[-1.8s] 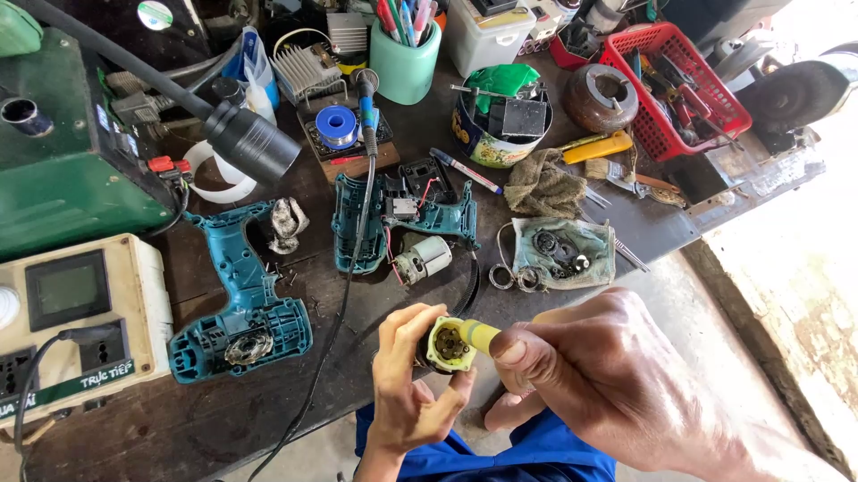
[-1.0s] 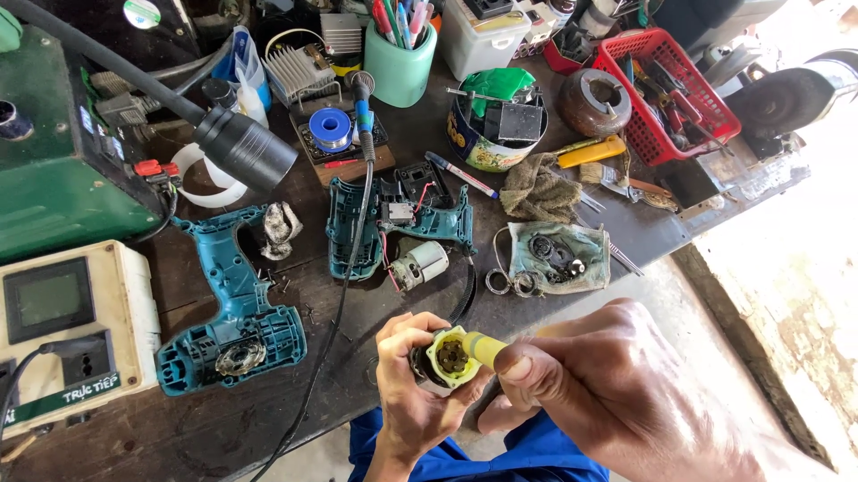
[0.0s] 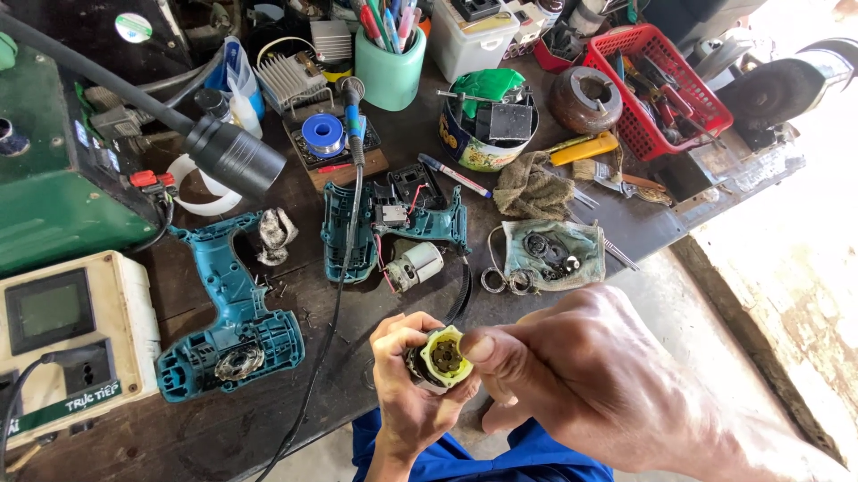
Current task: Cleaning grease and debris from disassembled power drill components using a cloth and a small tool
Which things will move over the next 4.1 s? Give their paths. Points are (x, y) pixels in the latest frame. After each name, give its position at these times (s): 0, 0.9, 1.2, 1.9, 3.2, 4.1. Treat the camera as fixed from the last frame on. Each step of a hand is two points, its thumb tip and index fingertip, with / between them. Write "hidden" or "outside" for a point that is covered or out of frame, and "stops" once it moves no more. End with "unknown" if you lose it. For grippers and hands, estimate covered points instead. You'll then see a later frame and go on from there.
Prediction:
yellowish grease syringe: (468, 347) (700, 212) (667, 229) (637, 220) stops
dark metal ring gear: (492, 280) (492, 280) (492, 280) (491, 283) (497, 428) (464, 457)
left hand: (479, 373)/(427, 342) (492, 368)/(433, 332) (514, 375)/(462, 322) (519, 292)/(513, 266) (542, 449)/(521, 429) outside/(496, 426)
right hand: (476, 345)/(493, 410) (752, 252)/(722, 270) (667, 258)/(687, 237) (671, 240)/(690, 219) (554, 481)/(546, 430) outside/(553, 475)

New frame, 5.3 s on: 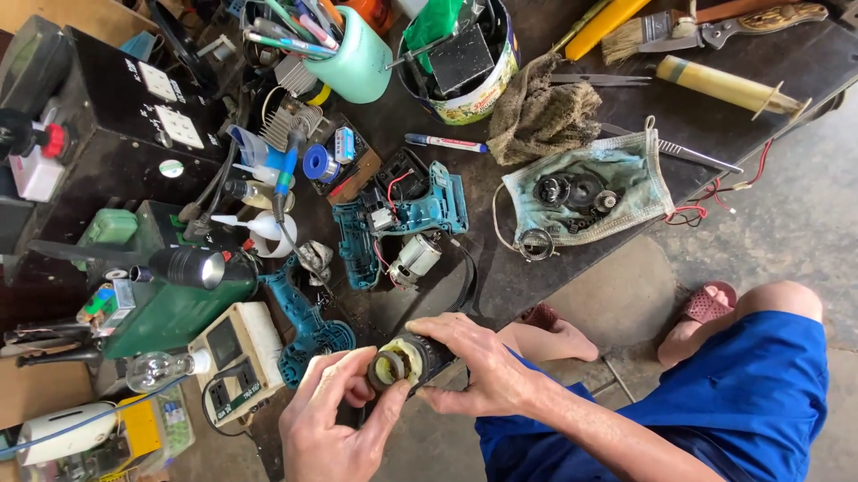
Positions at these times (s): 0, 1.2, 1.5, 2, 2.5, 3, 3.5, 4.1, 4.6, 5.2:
left hand: (401, 380)/(378, 356) (409, 381)/(379, 354) (408, 383)/(376, 359) (383, 388)/(383, 362) (374, 393)/(371, 375) (393, 375)/(391, 374) (398, 376)/(393, 375) (399, 378)/(388, 348) (398, 372)/(393, 344) (404, 380)/(394, 349)
right hand: (420, 390)/(411, 326) (401, 391)/(401, 331) (400, 392)/(398, 330) (408, 384)/(403, 328) (406, 383)/(404, 329) (416, 379)/(405, 328) stops

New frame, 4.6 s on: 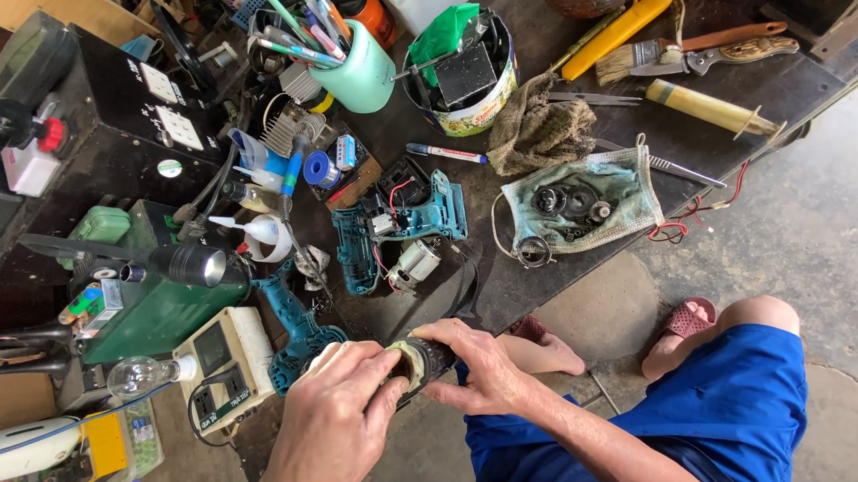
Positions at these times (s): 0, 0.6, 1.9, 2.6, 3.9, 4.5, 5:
silver toothed metal ring: (534, 250) (534, 250) (534, 250) (534, 250) (532, 259) (506, 291) (628, 334)
dirty brown rag: (539, 129) (539, 129) (539, 129) (539, 129) (539, 129) (720, 34) (652, 352)
left hand: (403, 379)/(398, 350) (408, 387)/(398, 356) (407, 373)/(408, 345) (473, 435)/(470, 417) (546, 268)/(519, 251) (488, 305)/(514, 310) (646, 359)/(623, 317)
right hand: (423, 387)/(417, 333) (426, 386)/(420, 332) (422, 379)/(415, 329) (510, 386)/(519, 347) (635, 195)/(629, 187) (764, 130)/(768, 42) (682, 350)/(664, 339)

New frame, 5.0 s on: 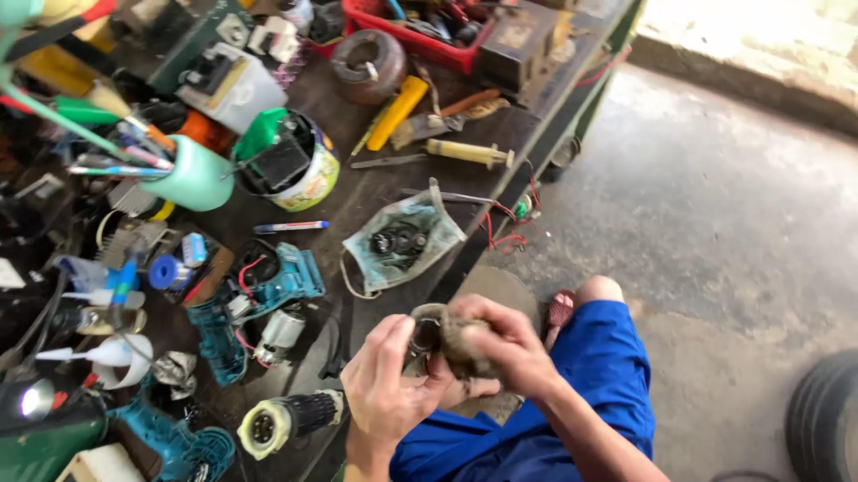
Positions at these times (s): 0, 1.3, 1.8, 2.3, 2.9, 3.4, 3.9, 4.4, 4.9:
silver toothed metal ring: (426, 335) (459, 356) (456, 347) (453, 361) hidden hidden (445, 348) (451, 364) (458, 367)
dirty brown rag: (465, 344) (473, 335) (472, 351) (459, 359) (464, 355) (471, 343) (476, 347) (488, 334) (471, 356)
left hand: (436, 349)/(410, 322) (471, 373)/(456, 338) (457, 358)/(451, 326) (456, 362)/(457, 343) (450, 354)/(447, 344) (459, 342)/(459, 341) (452, 344)/(448, 334) (458, 353)/(456, 345) (451, 347)/(462, 340)
right hand: (469, 334)/(462, 330) (467, 352)/(470, 324) (473, 328)/(467, 320) (456, 355)/(453, 343) (469, 358)/(463, 339) (470, 349)/(465, 332) (476, 365)/(472, 336) (488, 338)/(492, 320) (473, 365)/(482, 349)

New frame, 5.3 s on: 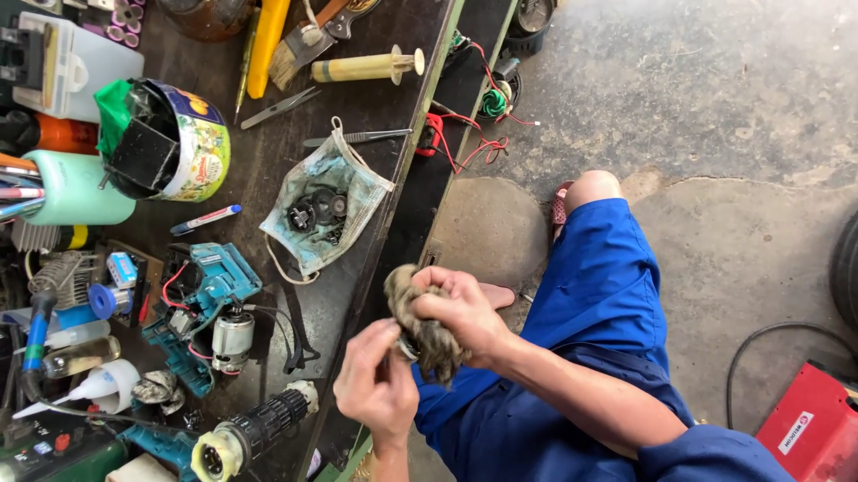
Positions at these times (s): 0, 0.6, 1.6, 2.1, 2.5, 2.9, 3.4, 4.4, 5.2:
silver toothed metal ring: (406, 348) hidden (354, 369) (358, 358) (358, 360) (366, 362) (364, 375) hidden (384, 367)
dirty brown rag: (425, 321) (408, 310) (423, 304) (396, 338) (422, 303) (396, 332) (401, 344) (416, 330) (405, 331)
left hand: (392, 336)/(395, 328) (398, 343)/(394, 329) (340, 389)/(357, 366) (360, 382)/(367, 367) (353, 378)/(364, 369) (384, 380)/(333, 360) (381, 392)/(334, 375) (358, 408)/(365, 409) (372, 395)/(350, 369)
right hand: (408, 308)/(417, 300) (418, 338)/(406, 313) (432, 312)/(434, 291) (395, 371)/(392, 335) (421, 322)/(421, 291) (395, 353)/(382, 303) (399, 351)/(395, 331) (413, 334)/(418, 314) (395, 344)/(404, 326)

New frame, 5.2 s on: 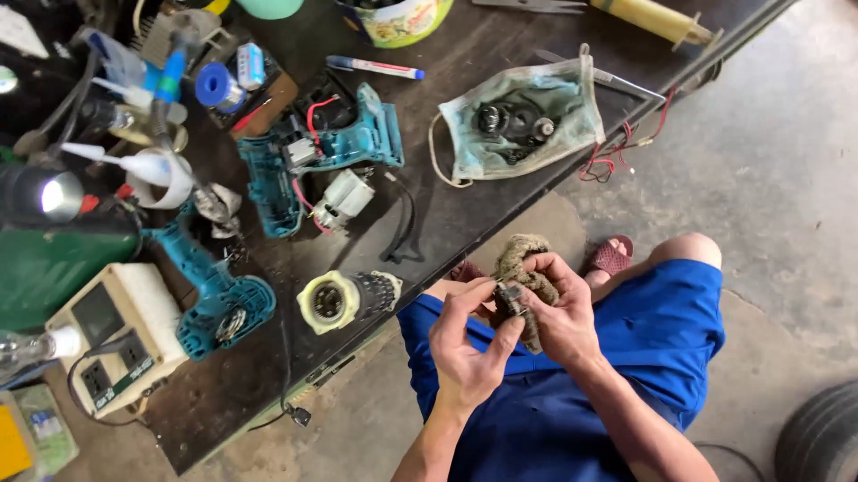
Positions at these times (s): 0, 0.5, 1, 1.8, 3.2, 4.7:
silver toothed metal ring: (508, 300) (465, 305) (471, 326) (464, 322) (434, 239) (432, 233)
dirty brown rag: (527, 278) (537, 280) (528, 280) (542, 265) (563, 271) outside
left hand: (516, 317)/(493, 284) (465, 309)/(476, 298) (478, 333)/(482, 305) (465, 326)/(471, 307) (447, 244)/(426, 232) (492, 335)/(493, 336)
right hand: (514, 286)/(524, 273) (542, 274)/(544, 262) (510, 296)/(524, 281) (559, 277)/(569, 260) (575, 263)/(557, 239) (631, 31)/outside

